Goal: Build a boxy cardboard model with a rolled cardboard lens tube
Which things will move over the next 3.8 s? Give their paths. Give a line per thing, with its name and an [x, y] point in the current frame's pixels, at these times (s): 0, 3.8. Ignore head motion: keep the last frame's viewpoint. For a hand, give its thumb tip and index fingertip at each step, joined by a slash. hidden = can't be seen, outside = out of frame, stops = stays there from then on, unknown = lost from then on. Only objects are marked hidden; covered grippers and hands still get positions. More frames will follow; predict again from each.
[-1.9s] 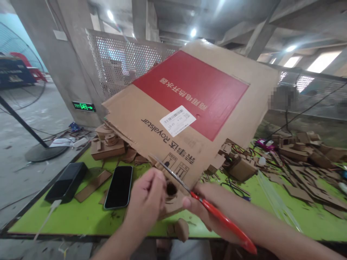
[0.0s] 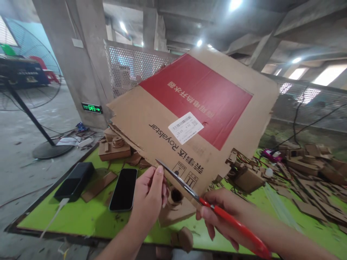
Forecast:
left hand: [168, 166]/[163, 186] [154, 150]/[154, 155]
right hand: [192, 211]/[196, 223] [195, 217]/[202, 217]

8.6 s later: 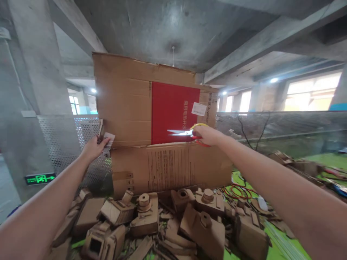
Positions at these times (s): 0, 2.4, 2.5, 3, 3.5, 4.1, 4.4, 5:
large cardboard sheet with red panel: [155, 105] [158, 145] stops
scissors with red and yellow handles: [192, 134] outside outside outside outside stops
narrow cardboard strip: [101, 131] outside outside outside outside outside outside hidden
left hand: [110, 140]/[107, 139] outside outside outside outside outside outside outside
right hand: [192, 136]/[191, 132] outside outside outside outside outside outside outside

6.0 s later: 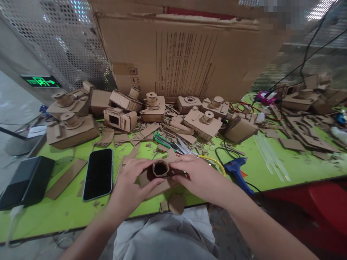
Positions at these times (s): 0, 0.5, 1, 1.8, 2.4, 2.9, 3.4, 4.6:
narrow cardboard strip: [172, 173] [170, 168] [170, 167] [172, 158] [172, 160] stops
boxy cardboard camera model with open lens tube: [159, 177] [160, 167] [163, 162] [164, 163] [166, 168] [165, 165] [162, 164] [164, 161]
left hand: [161, 177]/[157, 163] [162, 177]/[159, 161] [162, 176]/[165, 162] [163, 177]/[169, 163] [163, 177]/[168, 166] [164, 176]/[168, 162] [157, 178]/[168, 156] [160, 182]/[167, 161]
right hand: [177, 175]/[170, 177] [176, 174]/[169, 167] [176, 171]/[163, 164] [178, 166]/[169, 166] [177, 169]/[171, 169] [175, 172]/[170, 168] [174, 174]/[173, 166] [166, 180]/[170, 157]

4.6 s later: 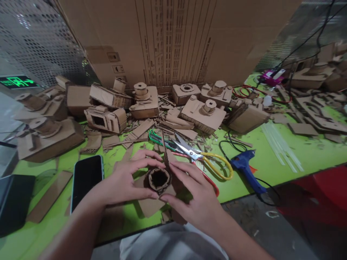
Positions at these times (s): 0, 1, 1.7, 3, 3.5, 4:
right hand: [164, 193]/[168, 164] [176, 181]/[165, 164] [175, 178]/[168, 172] [176, 180]/[168, 170] [175, 179]/[168, 170] [176, 171]/[169, 166]

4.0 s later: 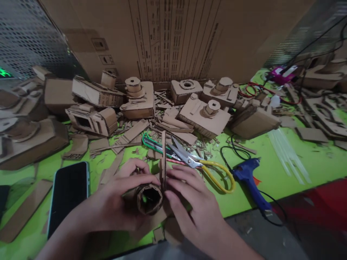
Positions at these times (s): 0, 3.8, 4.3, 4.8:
scissors with red and yellow handles: [200, 165] outside outside outside
narrow cardboard strip: [164, 178] [155, 241] [154, 244] [145, 255]
boxy cardboard camera model with open lens tube: [149, 207] [160, 233] stops
right hand: [171, 190]/[163, 183] outside/[205, 251] unknown

